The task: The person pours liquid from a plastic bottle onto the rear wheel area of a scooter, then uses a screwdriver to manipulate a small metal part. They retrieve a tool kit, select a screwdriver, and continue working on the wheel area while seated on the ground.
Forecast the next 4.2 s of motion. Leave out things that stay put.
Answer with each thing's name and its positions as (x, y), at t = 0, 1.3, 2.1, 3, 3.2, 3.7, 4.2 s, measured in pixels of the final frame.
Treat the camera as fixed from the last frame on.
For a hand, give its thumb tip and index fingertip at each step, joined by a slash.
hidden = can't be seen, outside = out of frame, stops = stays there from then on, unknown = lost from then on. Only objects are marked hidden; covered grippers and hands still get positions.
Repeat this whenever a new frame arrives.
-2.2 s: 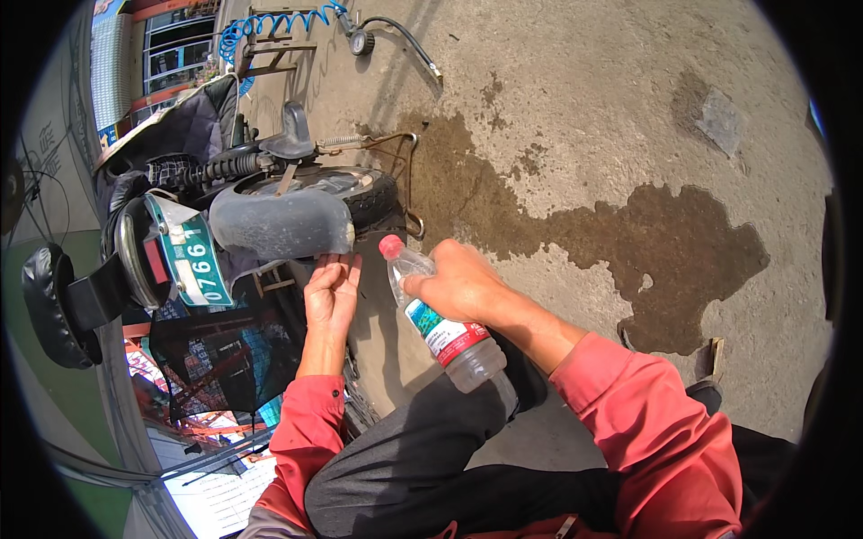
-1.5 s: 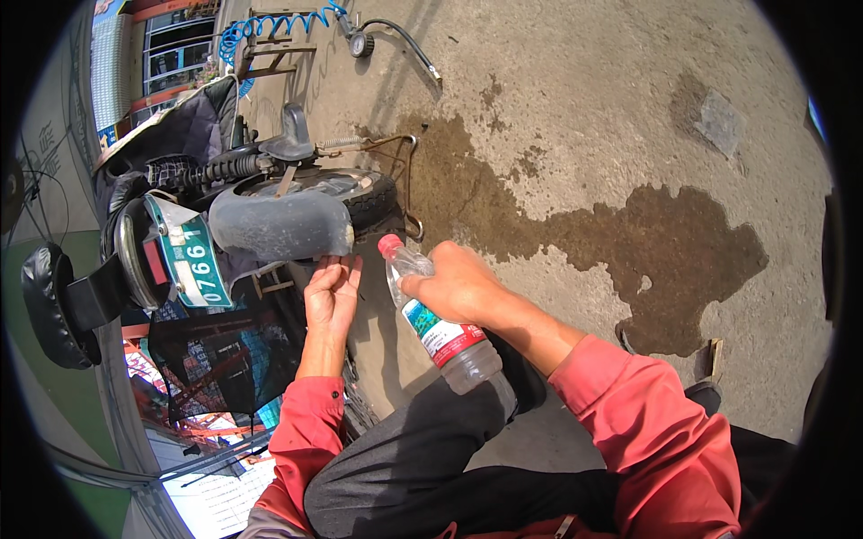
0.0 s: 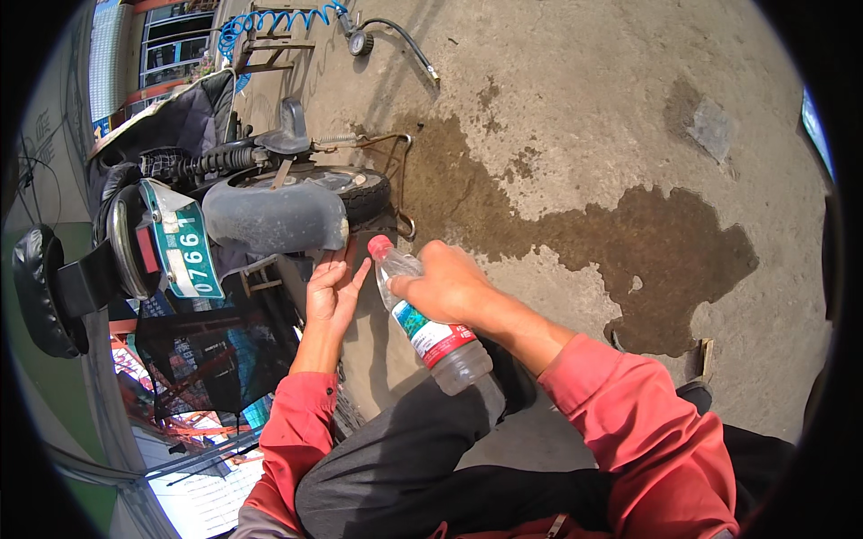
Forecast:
clear plastic bottle with red cap: (429, 318) (429, 321) (425, 326) (433, 324) (449, 323) (486, 274) (542, 159)
scooter rear wheel: (337, 195) (341, 194) (340, 195) (356, 209) stops
left hand: (343, 265)/(341, 233) (348, 261)/(348, 231) (346, 261)/(351, 231) (382, 289)/(390, 271) (402, 299)/(409, 281) (413, 280)/(412, 282) (397, 260)/(402, 259)
right hand: (400, 283)/(428, 282) (399, 289)/(428, 286) (397, 294)/(423, 287) (401, 291)/(432, 285) (422, 295)/(445, 289) (455, 246)/(486, 236) (514, 136)/(546, 123)

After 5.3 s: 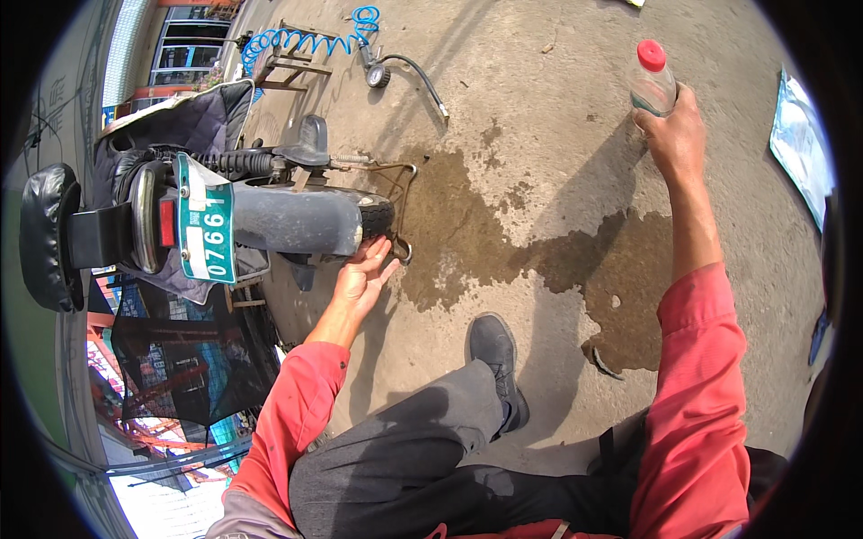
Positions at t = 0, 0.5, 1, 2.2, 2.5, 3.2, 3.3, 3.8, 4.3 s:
clear plastic bottle with red cap: (653, 85) (654, 90) (655, 86) (667, 65) (664, 66) (661, 58) stops
left hand: (379, 255)/(378, 233) (354, 270)/(353, 243) (358, 271)/(357, 246) (346, 270)/(347, 244) (348, 273)/(348, 246) (449, 270)/(447, 272) (476, 250)/(471, 264) (541, 280)/(521, 297) unknown
right hand: (644, 109)/(670, 86) (651, 129)/(697, 116) (655, 109)/(700, 95) (655, 71)/(675, 70) (655, 76)/(679, 69) (664, 144)/(679, 141) (656, 150)/(663, 152) (652, 263)/(677, 312) unknown

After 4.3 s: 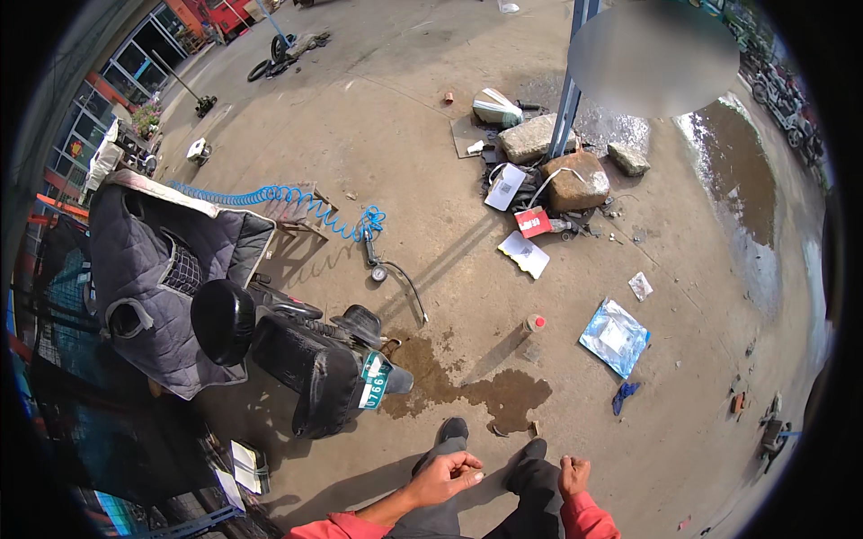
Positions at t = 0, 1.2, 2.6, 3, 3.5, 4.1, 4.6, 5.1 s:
left hand: (479, 476)/(480, 467) (272, 225)/(236, 214) (368, 21)/(363, 28) outside outside outside outside outside
right hand: (566, 459)/(567, 472) (608, 237)/(610, 235) (492, 30)/(493, 39) (492, 15)/(493, 23) outside/(543, 2) outside outside outside

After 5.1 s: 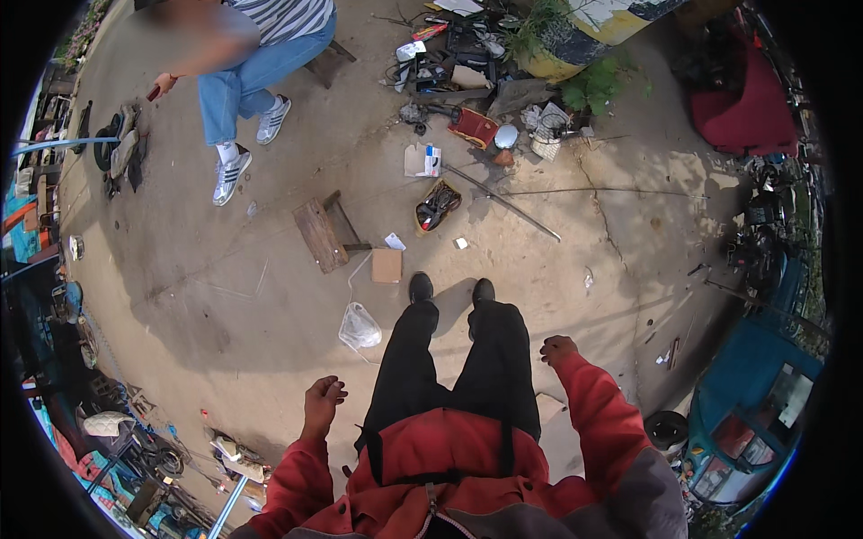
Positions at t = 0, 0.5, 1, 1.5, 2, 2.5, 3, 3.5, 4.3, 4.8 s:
yellow cut-open jug of tools: (436, 208) (436, 208) (436, 208) (436, 208) (446, 205) (446, 220) (428, 248) (339, 285) (187, 338) (167, 318)
left hand: (338, 384)/(337, 379) (467, 361)/(465, 360) (493, 338)/(487, 338) (487, 330)/(481, 329) (484, 338)/(474, 339) (472, 350)/(469, 348) (481, 378)/(479, 375) (455, 461)/(456, 455) (324, 475)/(328, 470) (237, 484)/(240, 479)
right hand: (542, 349)/(541, 345) (494, 208)/(495, 214) (460, 192)/(464, 186) (435, 227)/(442, 251) (439, 224)/(434, 222) (465, 245)/(463, 243) (468, 257)/(473, 255) (385, 279)/(394, 264) (201, 334)/(211, 326) (179, 317)/(184, 311)

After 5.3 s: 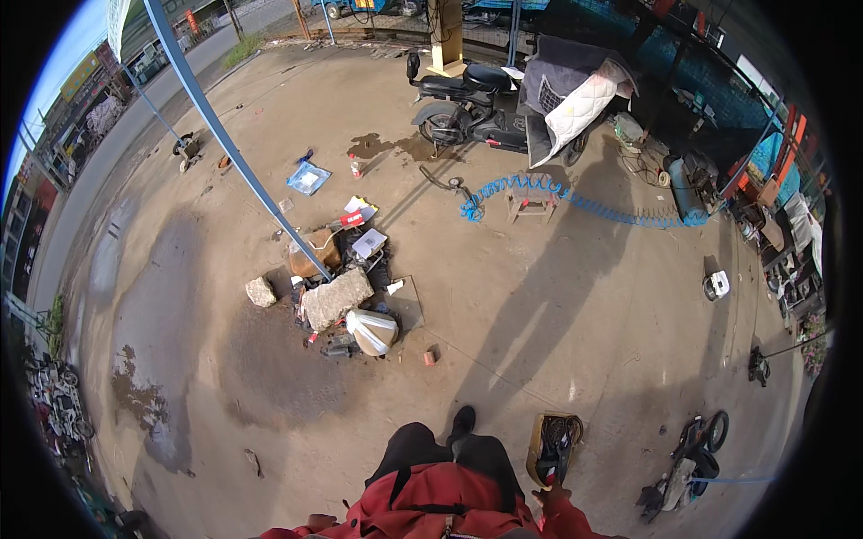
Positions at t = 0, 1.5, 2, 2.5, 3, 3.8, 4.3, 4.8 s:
yellow cut-open jug of tools: (554, 449) (402, 107) (375, 76) (381, 73) (389, 60) (351, 81) (332, 92) (329, 107)
left hand: (331, 511)/(334, 514) (376, 209)/(379, 214) (310, 130)/(312, 135) (324, 116)/(326, 120) (324, 68)/(323, 71) (363, 48)/(364, 52) (377, 49)/(378, 49) (402, 53)/(402, 56)
right hand: (557, 477)/(550, 484) (429, 110)/(429, 115) (392, 78)/(392, 82) (397, 73)/(397, 77) (389, 61)/(389, 67) (329, 79)/(327, 81) (316, 84)/(313, 83) (318, 94)/(319, 93)

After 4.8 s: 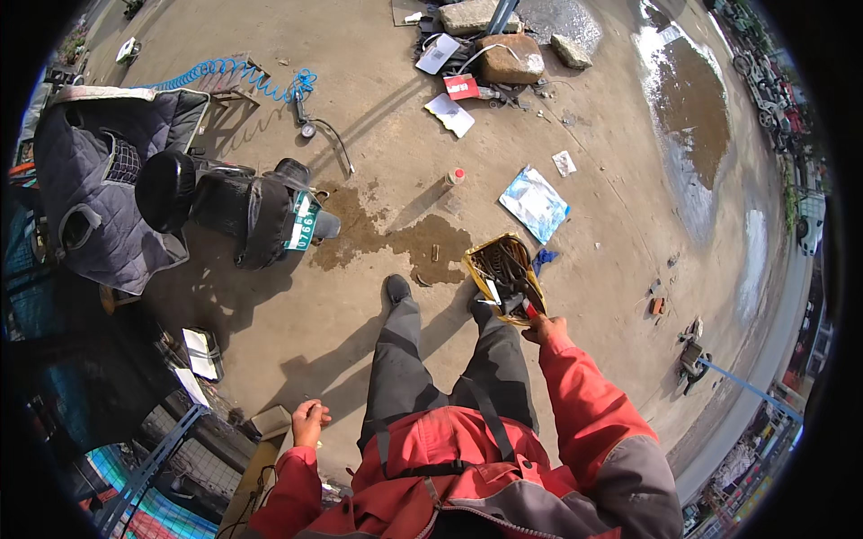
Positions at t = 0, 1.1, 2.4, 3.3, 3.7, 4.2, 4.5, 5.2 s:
yellow cut-open jug of tools: (506, 279) (487, 207) stops
small metal hand tool: hidden hidden (488, 204) (445, 202) (419, 196) (359, 226) (349, 237) (337, 230)
small metal part: hidden hidden hidden (439, 196) (412, 185) (350, 222) (343, 225) (325, 235)
left hand: (318, 406)/(321, 403) (438, 340)/(436, 340) (435, 238)/(436, 236) (444, 204)/(448, 200) (415, 188)/(417, 196) (350, 223)/(355, 232) (344, 232)/(348, 242) (328, 234)/(332, 239)
right hand: (534, 318)/(531, 325) (499, 233)/(498, 236) (486, 207)/(489, 210) (451, 207)/(448, 211) (421, 196)/(420, 199) (358, 237)/(361, 229) (349, 244)/(351, 236) (341, 232)/(342, 238)

